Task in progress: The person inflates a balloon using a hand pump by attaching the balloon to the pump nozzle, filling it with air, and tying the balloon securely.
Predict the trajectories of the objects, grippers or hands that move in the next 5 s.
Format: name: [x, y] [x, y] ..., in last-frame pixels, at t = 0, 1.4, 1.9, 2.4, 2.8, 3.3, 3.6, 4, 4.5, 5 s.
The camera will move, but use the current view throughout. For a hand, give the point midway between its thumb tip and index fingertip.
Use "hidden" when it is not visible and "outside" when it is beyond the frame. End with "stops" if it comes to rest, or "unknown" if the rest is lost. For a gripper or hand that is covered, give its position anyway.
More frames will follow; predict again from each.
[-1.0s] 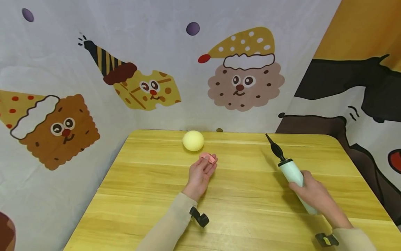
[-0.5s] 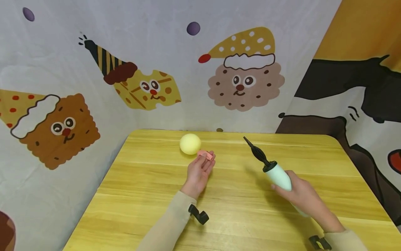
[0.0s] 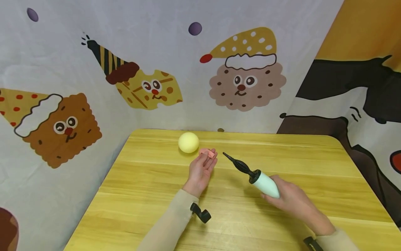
pink balloon: [207, 153] [211, 151] [209, 151] [210, 146] [207, 149] [202, 151] [201, 152] [201, 150] [195, 152] [196, 148]
mint green hand pump with black nozzle: [265, 184] [251, 182] [248, 181] [247, 180] [244, 180] [240, 181] [239, 182] [239, 182] [234, 184] [233, 182]
left hand: [210, 152] [218, 154] [219, 154] [220, 152] [217, 152] [215, 154] [212, 153] [210, 149] [208, 154] [208, 150]
right hand: [266, 190] [253, 188] [249, 188] [248, 185] [245, 186] [241, 189] [240, 189] [241, 190] [237, 193] [235, 190]

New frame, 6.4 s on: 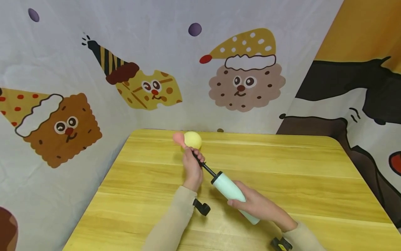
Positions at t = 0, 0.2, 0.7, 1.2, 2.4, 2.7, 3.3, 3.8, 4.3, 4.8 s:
pink balloon: [179, 138] [175, 136] [169, 136] [172, 139] [151, 133] [164, 135] [170, 135] [150, 135] [169, 142] [172, 138]
mint green hand pump with black nozzle: [226, 187] [227, 188] [228, 189] [224, 192] [221, 187] [217, 185] [209, 175] [220, 187] [213, 185] [209, 177]
left hand: [191, 148] [187, 145] [180, 145] [183, 150] [164, 141] [177, 146] [181, 145] [162, 142] [181, 152] [182, 148]
right hand: [229, 193] [231, 194] [232, 195] [228, 195] [228, 195] [223, 193] [215, 184] [228, 196] [219, 192] [216, 187]

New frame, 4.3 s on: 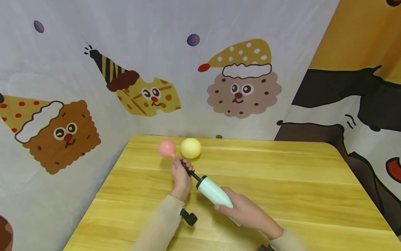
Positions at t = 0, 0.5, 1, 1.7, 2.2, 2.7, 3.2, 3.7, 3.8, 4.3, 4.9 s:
pink balloon: [167, 148] [171, 144] [149, 145] [169, 146] [163, 139] [159, 143] [174, 147] [159, 144] [152, 146] [156, 147] [170, 151]
mint green hand pump with black nozzle: [211, 191] [207, 183] [218, 196] [209, 187] [211, 186] [216, 196] [208, 186] [209, 192] [212, 195] [214, 198] [206, 187]
left hand: [180, 158] [180, 154] [161, 153] [182, 157] [173, 148] [168, 152] [186, 159] [169, 153] [164, 153] [168, 156] [183, 161]
right hand: [217, 198] [214, 193] [226, 205] [214, 196] [217, 194] [224, 204] [213, 194] [216, 199] [220, 203] [220, 205] [211, 195]

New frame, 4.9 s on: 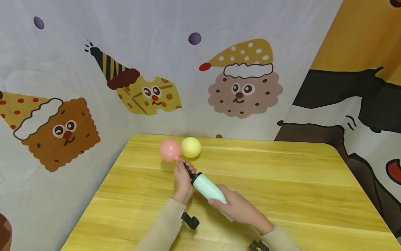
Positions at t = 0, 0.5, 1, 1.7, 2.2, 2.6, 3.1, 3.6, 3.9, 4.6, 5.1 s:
pink balloon: [170, 150] [147, 145] [175, 141] [154, 135] [169, 139] [171, 137] [148, 136] [169, 141] [170, 140] [150, 136] [173, 141]
mint green hand pump with black nozzle: [206, 187] [217, 198] [210, 188] [216, 197] [209, 189] [206, 183] [215, 196] [208, 187] [205, 183] [213, 196] [207, 185]
left hand: [183, 160] [160, 153] [187, 156] [166, 146] [183, 153] [182, 151] [161, 146] [184, 155] [183, 154] [165, 148] [185, 155]
right hand: [211, 195] [225, 206] [215, 197] [225, 205] [214, 196] [212, 192] [224, 204] [214, 196] [212, 193] [221, 204] [212, 193]

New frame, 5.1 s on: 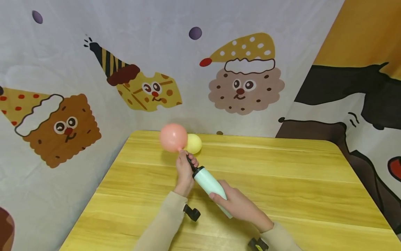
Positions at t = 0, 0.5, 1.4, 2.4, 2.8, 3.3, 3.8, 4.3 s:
pink balloon: [174, 137] [147, 134] [169, 132] [150, 133] [173, 132] [147, 130] [150, 129] [174, 131]
mint green hand pump with black nozzle: [207, 182] [216, 195] [207, 179] [212, 191] [208, 180] [216, 192] [211, 188] [209, 179]
left hand: [185, 152] [161, 144] [181, 147] [165, 145] [187, 150] [160, 140] [166, 142] [187, 147]
right hand: [212, 190] [224, 201] [213, 188] [219, 197] [214, 188] [224, 197] [219, 195] [215, 187]

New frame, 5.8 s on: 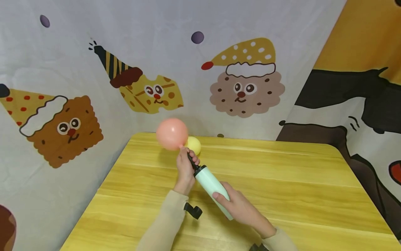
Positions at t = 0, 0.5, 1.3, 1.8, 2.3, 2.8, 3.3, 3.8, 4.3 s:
pink balloon: [172, 134] [154, 133] [172, 134] [150, 134] [168, 136] [162, 133] [157, 134] [172, 134] [153, 132]
mint green hand pump with black nozzle: [209, 181] [217, 195] [210, 181] [216, 196] [209, 187] [208, 186] [216, 195] [210, 183] [218, 192]
left hand: [186, 149] [168, 144] [186, 149] [165, 146] [183, 152] [173, 148] [170, 148] [187, 152] [168, 144]
right hand: [215, 190] [226, 201] [216, 190] [225, 203] [214, 194] [215, 193] [224, 201] [215, 191] [227, 198]

